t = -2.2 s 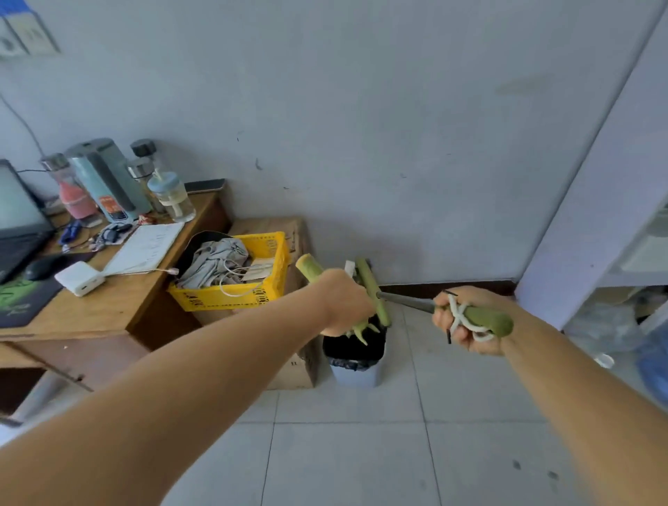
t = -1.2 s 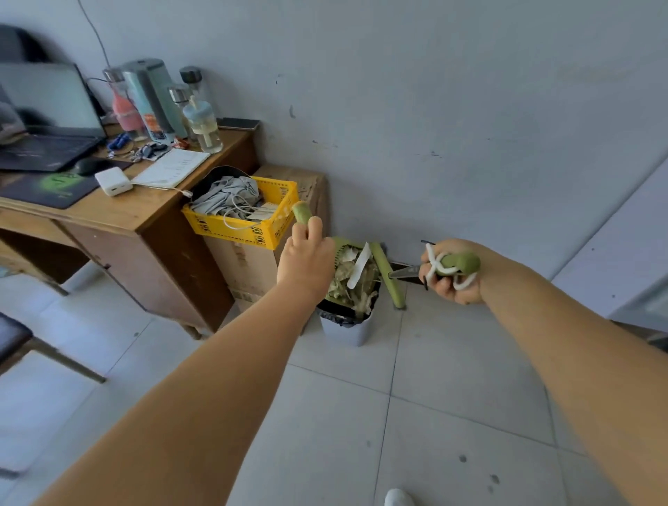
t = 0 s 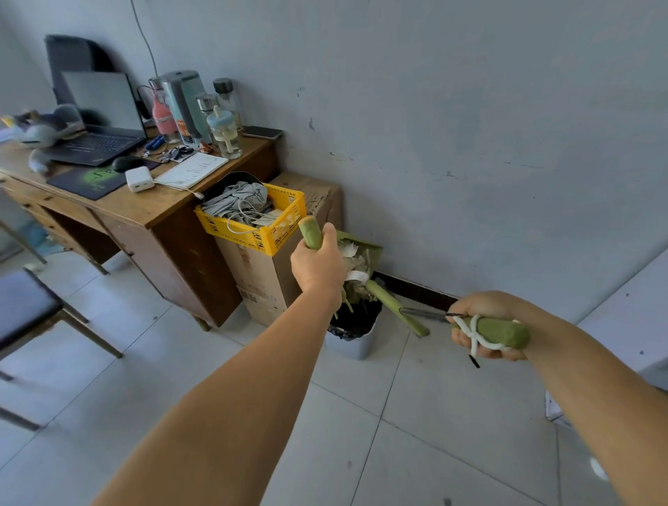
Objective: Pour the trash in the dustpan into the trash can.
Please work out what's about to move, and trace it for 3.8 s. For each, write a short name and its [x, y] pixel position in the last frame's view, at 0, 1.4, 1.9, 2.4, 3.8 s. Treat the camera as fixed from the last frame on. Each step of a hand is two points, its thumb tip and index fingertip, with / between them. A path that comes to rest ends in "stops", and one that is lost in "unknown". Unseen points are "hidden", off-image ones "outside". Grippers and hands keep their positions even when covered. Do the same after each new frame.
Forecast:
green broom with metal pole and white cord loop: [433, 314] [439, 307] [436, 312] [439, 308] [472, 296]
green long-handled dustpan: [353, 259] [348, 265] [342, 271] [345, 269] [421, 364]
pile of paper scraps and trash: [356, 273] [358, 285] [346, 313] [351, 325] [351, 325]
left hand: [330, 224]/[333, 247] [343, 264]/[336, 287] [332, 276]/[323, 298] [329, 274]/[319, 298] [349, 271]/[356, 282]
right hand: [451, 322]/[460, 330] [471, 336]/[476, 334] [468, 332]/[474, 332] [471, 328]/[479, 328] [489, 294]/[501, 294]

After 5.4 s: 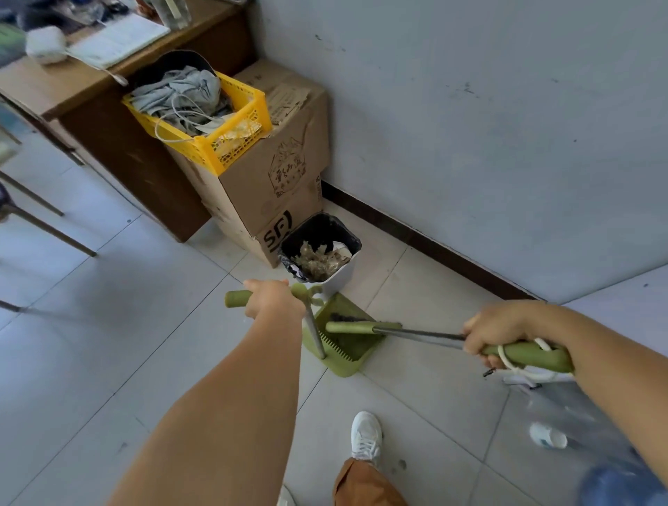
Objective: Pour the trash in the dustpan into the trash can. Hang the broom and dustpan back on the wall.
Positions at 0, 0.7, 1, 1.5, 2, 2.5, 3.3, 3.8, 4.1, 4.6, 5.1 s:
green broom with metal pole and white cord loop: [433, 337] [439, 321] [428, 383] [471, 363] [474, 312] [444, 286] [454, 281] [500, 276] outside outside outside
green long-handled dustpan: [336, 336] [334, 387] [331, 454] [360, 433] [338, 336] [314, 297] [330, 277] [369, 261] [490, 263] [585, 214] [592, 115]
left hand: [272, 290]/[238, 297] [200, 309]/[233, 317] [158, 343]/[194, 332] [126, 219]/[154, 254] outside/[9, 100] [266, 210]/[265, 246] [297, 284]/[280, 315] [352, 97]/[341, 122] outside outside outside
right hand: [479, 357]/[472, 355] [456, 328]/[462, 343] [445, 384]/[449, 404] [495, 348]/[518, 360] [482, 283]/[498, 298] [460, 268]/[468, 276] [472, 266]/[474, 281] [531, 188]/[539, 213] outside unknown

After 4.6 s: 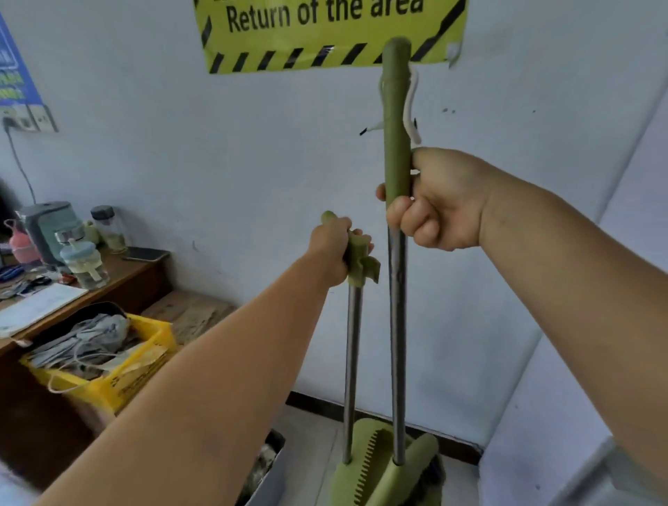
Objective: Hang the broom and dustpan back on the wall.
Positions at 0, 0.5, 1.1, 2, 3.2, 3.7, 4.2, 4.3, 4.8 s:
green broom with metal pole and white cord loop: [398, 282] [380, 222] [376, 195] [391, 208] [384, 214] [399, 203] [431, 194] [435, 192] [444, 191]
green long-handled dustpan: [352, 396] [356, 326] [349, 284] [371, 261] [372, 240] [388, 216] [417, 211] [421, 210] [414, 206]
left hand: [348, 226]/[354, 231] [379, 205]/[384, 208] [402, 236]/[394, 184] [411, 195]/[399, 169] [407, 62]/[403, 55] [430, 51]/[434, 53] [441, 40]/[443, 45] [443, 38]/[444, 43] [439, 63]/[434, 66]
right hand: [397, 171]/[384, 192] [395, 138]/[383, 148] [396, 116]/[382, 125] [394, 120]/[396, 138] [380, 163]/[386, 177] [414, 96]/[414, 106] [456, 55]/[461, 53] [457, 53]/[466, 49] [463, 70]/[465, 68]

